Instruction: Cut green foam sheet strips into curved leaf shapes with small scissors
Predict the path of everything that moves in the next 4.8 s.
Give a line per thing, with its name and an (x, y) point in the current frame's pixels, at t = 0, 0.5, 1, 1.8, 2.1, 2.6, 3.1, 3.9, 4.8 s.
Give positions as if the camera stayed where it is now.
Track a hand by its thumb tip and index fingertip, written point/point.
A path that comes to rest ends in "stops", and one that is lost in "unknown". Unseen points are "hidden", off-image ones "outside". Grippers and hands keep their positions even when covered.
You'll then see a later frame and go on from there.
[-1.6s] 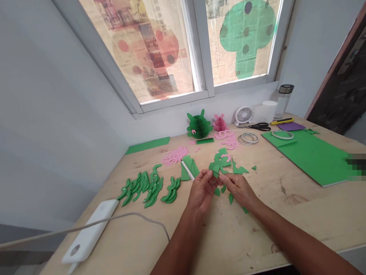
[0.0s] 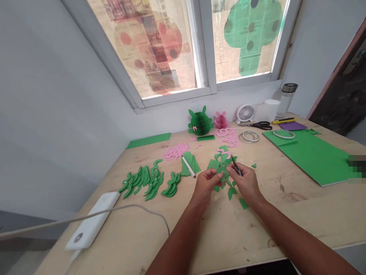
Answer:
curved green foam leaf: (224, 177) (220, 170) (222, 163) (200, 177) (204, 181) (209, 203) (202, 204) stops
left hand: (224, 175)/(219, 176) (218, 171)/(219, 173) (222, 173)/(220, 178) (212, 166)/(210, 172) (209, 165)/(208, 170) (208, 186)/(207, 190) (188, 202)/(190, 200) (215, 183)/(212, 178) (209, 179)/(207, 175)
right hand: (227, 167)/(228, 173) (226, 169)/(226, 174) (224, 170)/(224, 177) (224, 169)/(224, 171) (229, 165)/(228, 168) (233, 163)/(231, 167) (232, 163)/(230, 166) (230, 164)/(228, 167) (228, 166)/(227, 170)

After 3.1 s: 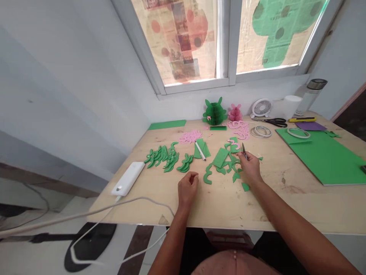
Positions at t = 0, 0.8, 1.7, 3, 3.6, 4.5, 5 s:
rectangular green foam strip: hidden hidden hidden (205, 150) (219, 150) (233, 157) (231, 156)
left hand: (197, 177)/(198, 177) (221, 167)/(219, 163) (216, 164)/(215, 160) (215, 165)/(215, 159) (216, 156)/(216, 159) (229, 163)/(228, 165) (231, 161)/(227, 163)

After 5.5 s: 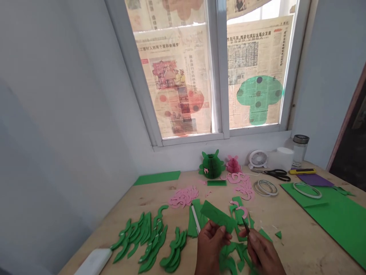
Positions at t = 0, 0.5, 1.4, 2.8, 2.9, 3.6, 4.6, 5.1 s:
small dark scissors: (246, 228) (237, 240) (239, 237) (248, 251) (249, 252) (248, 250) (245, 243) (245, 246)
rectangular green foam strip: (218, 216) (217, 218) (216, 219) (222, 229) stops
left hand: (226, 226)/(223, 230) (228, 229)/(225, 229) (227, 227)/(223, 227) (237, 234)/(235, 239) (238, 234)/(236, 240) (239, 234)/(237, 242) (238, 234)/(237, 241) (238, 233)/(237, 239)
right hand: (251, 234)/(242, 242) (240, 246)/(237, 258) (243, 238)/(237, 250) (245, 235)/(243, 257) (246, 235)/(243, 257) (245, 235)/(242, 254) stops

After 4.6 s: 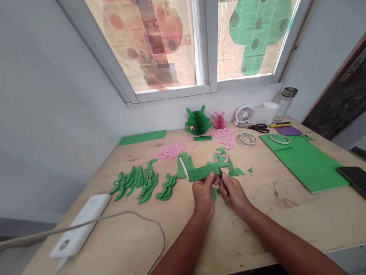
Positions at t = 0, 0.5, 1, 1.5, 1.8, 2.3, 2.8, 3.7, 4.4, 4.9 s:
left hand: (216, 173)/(216, 177) (217, 173)/(215, 176) (217, 173)/(215, 177) (216, 173)/(215, 177) (216, 173)/(215, 177) (217, 173)/(215, 178) (217, 173)/(216, 176) (216, 174)/(214, 177) (212, 172)/(207, 172) (212, 172)/(208, 173)

